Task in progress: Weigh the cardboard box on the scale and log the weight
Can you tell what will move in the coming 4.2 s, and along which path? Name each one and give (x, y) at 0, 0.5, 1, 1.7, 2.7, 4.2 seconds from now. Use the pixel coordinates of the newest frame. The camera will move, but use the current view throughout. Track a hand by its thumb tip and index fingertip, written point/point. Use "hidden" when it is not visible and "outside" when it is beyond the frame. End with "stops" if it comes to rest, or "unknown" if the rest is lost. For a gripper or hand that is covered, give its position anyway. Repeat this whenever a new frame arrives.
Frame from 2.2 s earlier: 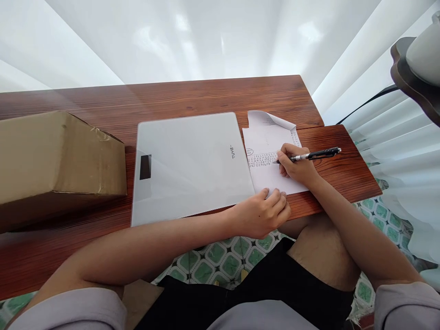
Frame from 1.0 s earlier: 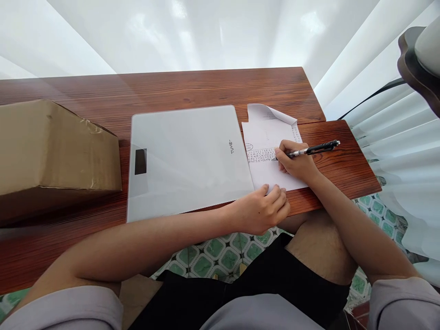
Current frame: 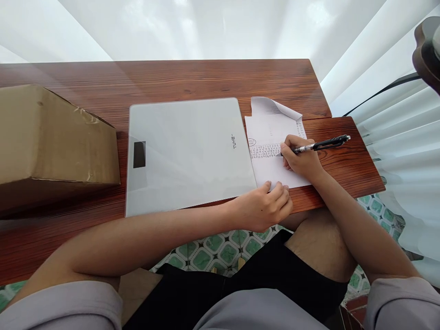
black and silver pen: (314, 147) (318, 147) (299, 150) (282, 153) (269, 162) (269, 162)
left hand: (279, 211)/(287, 197) (280, 212)/(286, 198) (279, 211)/(287, 198) (286, 222)/(293, 210) (103, 234)/(129, 219) unknown
right hand: (278, 144)/(289, 155) (282, 143)/(291, 155) (288, 136)/(286, 128) (286, 135)/(273, 130) (266, 139)/(271, 143) (10, 158)/outside

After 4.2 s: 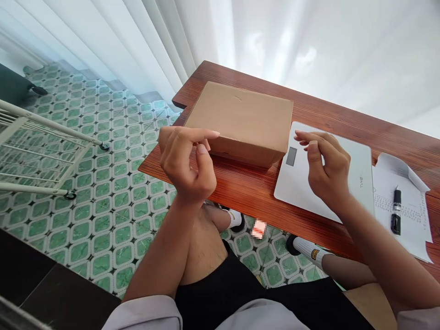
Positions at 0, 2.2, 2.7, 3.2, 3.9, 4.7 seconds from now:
brown cardboard box: (242, 122) (242, 119) (263, 104) (333, 115) (387, 160) (374, 168)
left hand: (206, 146)/(221, 138) (198, 125)/(188, 110) unknown
right hand: (313, 144)/(293, 133) (259, 157)/(289, 113) (289, 159)/(316, 112) (361, 178)/(394, 137) (409, 210)/outside (395, 211)/(436, 184)

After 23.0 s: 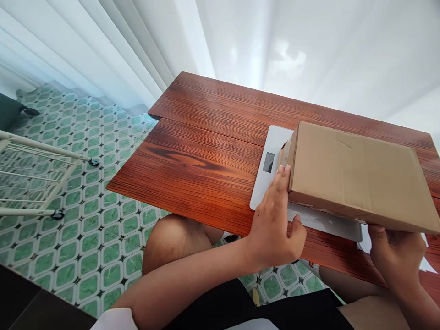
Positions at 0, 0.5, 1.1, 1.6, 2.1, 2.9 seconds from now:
brown cardboard box: (357, 176) (359, 177) (362, 177) (356, 179) (367, 177) (343, 145)
left hand: (295, 219)/(291, 165) (290, 229)/(290, 168) (290, 229)/(291, 168) (290, 225)/(293, 169) (291, 230)/(294, 167) (263, 215)/(242, 146)
right hand: (363, 219)/(372, 224) (366, 217)/(377, 227) (370, 218)/(379, 223) (367, 224)/(378, 226) (377, 223)/(389, 231) (353, 202)/(377, 200)

